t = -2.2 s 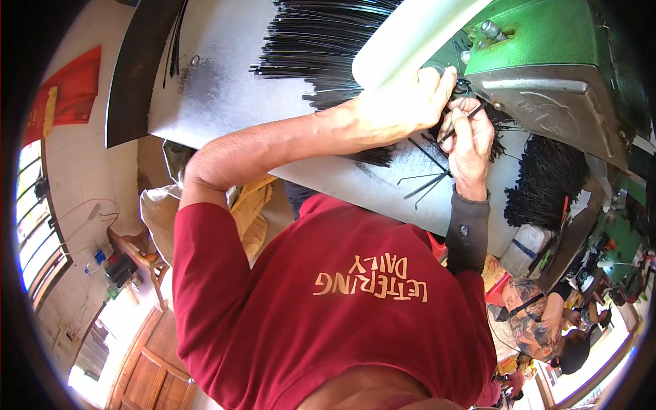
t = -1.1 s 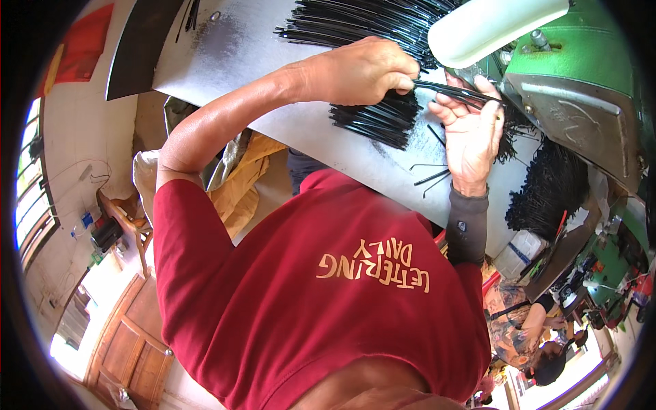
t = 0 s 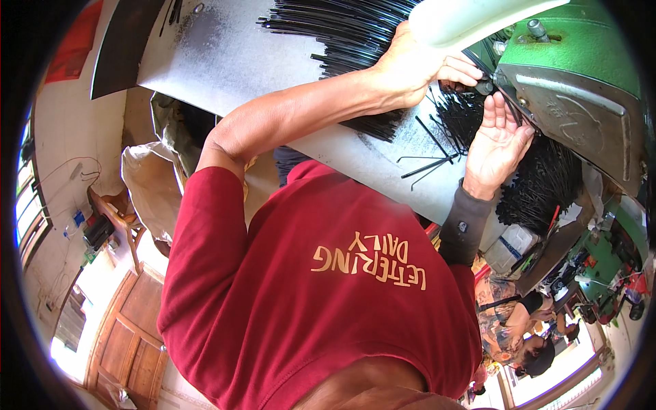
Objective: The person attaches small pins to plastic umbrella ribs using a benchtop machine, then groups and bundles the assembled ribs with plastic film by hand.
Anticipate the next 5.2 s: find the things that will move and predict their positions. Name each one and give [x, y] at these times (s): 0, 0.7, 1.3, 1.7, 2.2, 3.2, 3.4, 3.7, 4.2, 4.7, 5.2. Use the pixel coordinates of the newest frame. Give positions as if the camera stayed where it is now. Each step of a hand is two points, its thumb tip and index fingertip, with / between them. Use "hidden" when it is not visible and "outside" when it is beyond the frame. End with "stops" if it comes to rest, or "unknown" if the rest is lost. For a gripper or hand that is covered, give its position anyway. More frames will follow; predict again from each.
black folding umbrella rib: [492, 80] [493, 83] [495, 81] [494, 78] [493, 89] [463, 122] [457, 121] [454, 121] [435, 113] [429, 112] [427, 114]
left hand: [453, 40]/[463, 44] [459, 39]/[464, 39] [459, 44]/[467, 46] [445, 38]/[455, 45] [456, 43]/[462, 44] [446, 66]/[457, 85] [442, 68]/[452, 87] [445, 84]/[450, 90] [429, 80]/[429, 83] [439, 104]/[439, 97] [435, 92]/[432, 90]
right hand: [535, 131]/[519, 100] [529, 120]/[509, 94] [527, 119]/[507, 95] [529, 118]/[508, 93] [526, 126]/[510, 106] [487, 172]/[486, 152] [487, 174]/[485, 152] [486, 170]/[482, 149] [452, 149]/[459, 131] [443, 119]/[441, 116] [442, 116]/[441, 115]

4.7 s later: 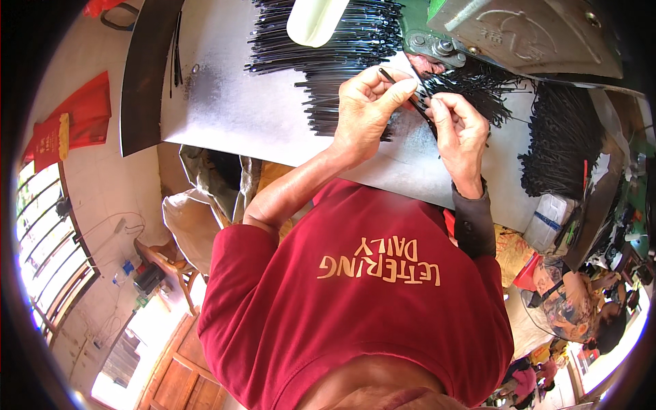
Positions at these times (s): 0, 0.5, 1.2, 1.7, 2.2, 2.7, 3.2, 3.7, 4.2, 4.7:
black folding umbrella rib: [412, 100] [411, 103] [409, 102] [404, 103] [412, 119] [402, 129] [402, 118] [397, 113] [394, 123] [398, 121]
left hand: [414, 90]/[413, 83] [408, 80]/[405, 79] [397, 63]/[398, 69] [397, 64]/[395, 62] [396, 47]/[398, 60] [421, 76]/[431, 76] [432, 75]/[437, 70] [441, 65]/[439, 69] [436, 69]/[441, 48] [442, 65]/[449, 49]
right hand: [430, 104]/[429, 102] [429, 102]/[428, 100] [428, 101]/[425, 102] [421, 100]/[418, 98] [496, 170]/[506, 158] [508, 133]/[509, 123] [450, 80]/[450, 76] [455, 65]/[452, 64] [453, 63]/[447, 61] [462, 61]/[451, 58]

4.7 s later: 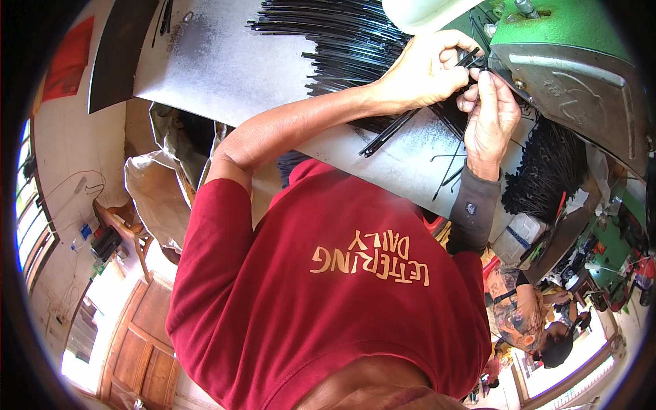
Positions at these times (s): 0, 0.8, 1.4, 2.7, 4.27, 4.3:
black folding umbrella rib: [404, 118] [403, 113] [410, 112] [429, 115] [189, 39] [189, 39]
thin black rib rod: [454, 154] [450, 146] [422, 143] [433, 141] hidden hidden
left hand: [467, 76]/[476, 61] [469, 74]/[478, 61] [467, 78]/[471, 65] [480, 68]/[476, 61] [310, 57]/[312, 46] [324, 67]/[328, 58]
right hand: [484, 76]/[474, 70] [484, 73]/[469, 71] [448, 93]/[422, 114] [465, 87]/[437, 106] [452, 145]/[452, 140] [451, 139]/[452, 135]

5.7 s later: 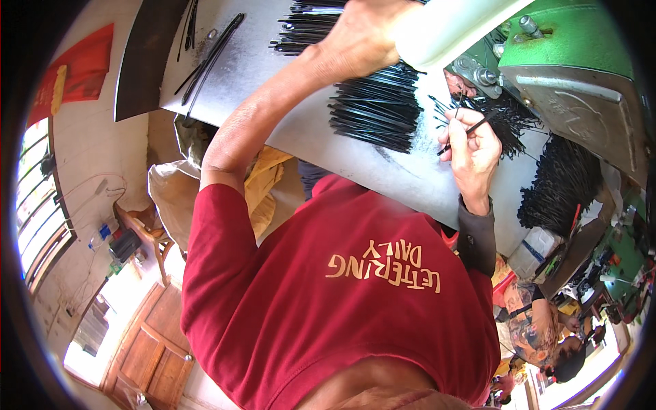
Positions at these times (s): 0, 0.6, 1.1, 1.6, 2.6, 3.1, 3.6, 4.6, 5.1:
black folding umbrella rib: hidden [471, 73] hidden hidden hidden [462, 82] [433, 88] [477, 77] [486, 74]
short black rib strut: [467, 132] [478, 124] [479, 125] [486, 121] [485, 118] [473, 114] [460, 105] hidden hidden
left hand: [407, 44]/[416, 32] [443, 77]/[468, 67] [439, 83]/[471, 70] [452, 82]/[484, 72] [456, 80]/[482, 67] [444, 91]/[453, 84] [425, 86]/[426, 101] [430, 59]/[435, 64] [453, 45]/[460, 52]
right hand: [450, 123]/[449, 112] [469, 109]/[468, 97] [471, 109]/[469, 98] [478, 105]/[475, 96] [477, 104]/[476, 93] [492, 105]/[474, 101] [479, 101]/[465, 87] [532, 121]/[516, 104] [531, 113]/[516, 96]

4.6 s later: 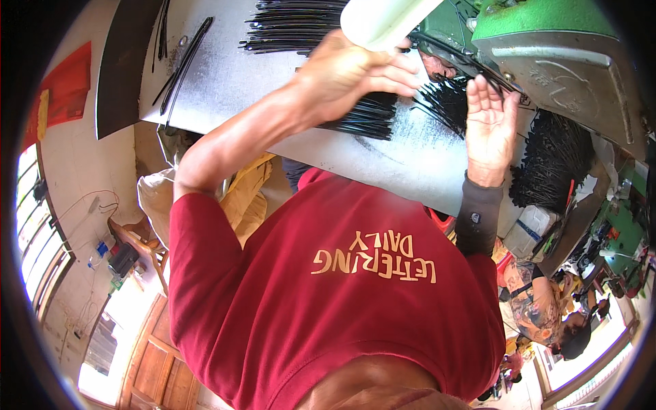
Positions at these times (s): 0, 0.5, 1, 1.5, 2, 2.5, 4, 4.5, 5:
black folding umbrella rib: [456, 56] [465, 53] [474, 64] [472, 148] [420, 119] [404, 118] [395, 115] [404, 114] [414, 110]
thin black rib rod: hidden hidden hidden hidden [385, 139] [459, 144] hidden [414, 146] [421, 140]
left hand: [403, 41]/[410, 46] [429, 25]/[437, 33] [427, 19]/[437, 28] [447, 92]/[450, 94] [446, 79]/[452, 80] [452, 72]/[453, 61] [459, 69]/[464, 60] [467, 72]/[466, 59] [476, 66]/[470, 57]
right hand: [518, 99]/[500, 82] [517, 90]/[499, 74] [518, 116]/[479, 94] [559, 167]/[562, 159] [462, 94]/[462, 87] [469, 73]/[462, 73] [480, 69]/[464, 74] [439, 96]/[413, 119] [455, 86]/[424, 108]

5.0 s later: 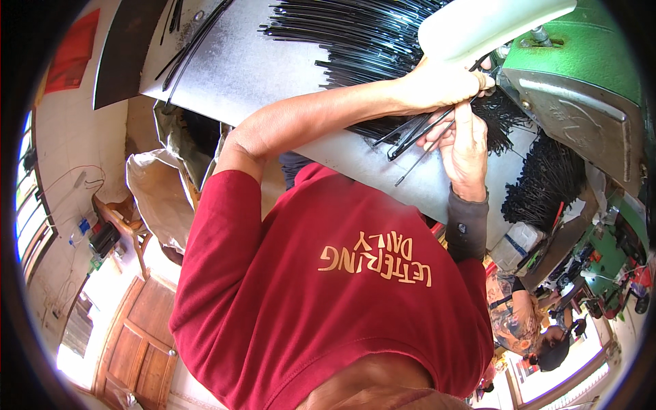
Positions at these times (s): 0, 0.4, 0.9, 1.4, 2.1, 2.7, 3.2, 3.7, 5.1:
black folding umbrella rib: [430, 121] [429, 121] [428, 125] [433, 124] [176, 70] [182, 40] stops
short black rib strut: hidden hidden hidden hidden hidden hidden [459, 153] hidden [439, 137]
thin hooked wire: hidden hidden hidden hidden [425, 119] [430, 142] [427, 159] [424, 156] hidden
left hand: [492, 87]/[487, 77] [488, 84]/[483, 74] [487, 86]/[482, 75] [488, 87]/[477, 84] [259, 3]/outside [384, 146]/[392, 139] [392, 151]/[402, 144] [392, 157]/[405, 149] [387, 29]/[384, 20]
right hand: [468, 102]/[435, 119] [467, 103]/[438, 119] [464, 105]/[435, 119] [470, 106]/[441, 123] [441, 130]/[443, 125] [449, 147]/[452, 142] [451, 142]/[458, 140] [446, 162]/[447, 150] [428, 131]/[430, 134]

